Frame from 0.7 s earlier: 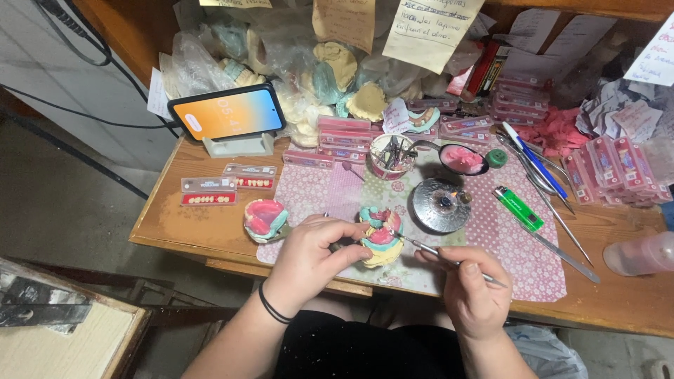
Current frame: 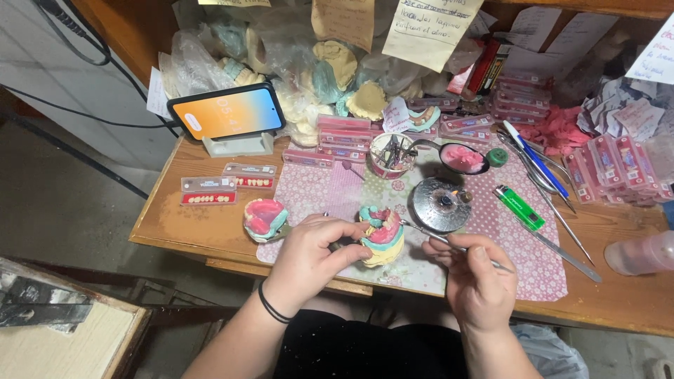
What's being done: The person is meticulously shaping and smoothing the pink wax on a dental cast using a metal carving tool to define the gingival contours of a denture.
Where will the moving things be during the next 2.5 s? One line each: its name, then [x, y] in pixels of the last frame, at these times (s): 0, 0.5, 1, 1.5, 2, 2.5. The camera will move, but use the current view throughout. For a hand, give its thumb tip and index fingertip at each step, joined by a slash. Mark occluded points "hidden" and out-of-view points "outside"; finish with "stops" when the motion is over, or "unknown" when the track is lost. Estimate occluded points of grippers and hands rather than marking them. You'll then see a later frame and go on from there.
metal wax carving tool: [456, 246] [458, 250] [533, 211] [538, 211] [500, 230] [482, 228]
dental cast with pink wax on articulator: [380, 236] [381, 236] [383, 241] [387, 245] [385, 239] [369, 247]
left hand: [370, 252]/[366, 240] [370, 252]/[366, 239] [374, 259]/[365, 249] [384, 271]/[372, 250] [373, 267]/[367, 246] [301, 251]/[304, 252]
right hand: [473, 247]/[452, 239] [474, 250]/[453, 244] [541, 203]/[523, 198] [549, 210]/[529, 200] [504, 237]/[501, 226] [493, 235]/[492, 226]

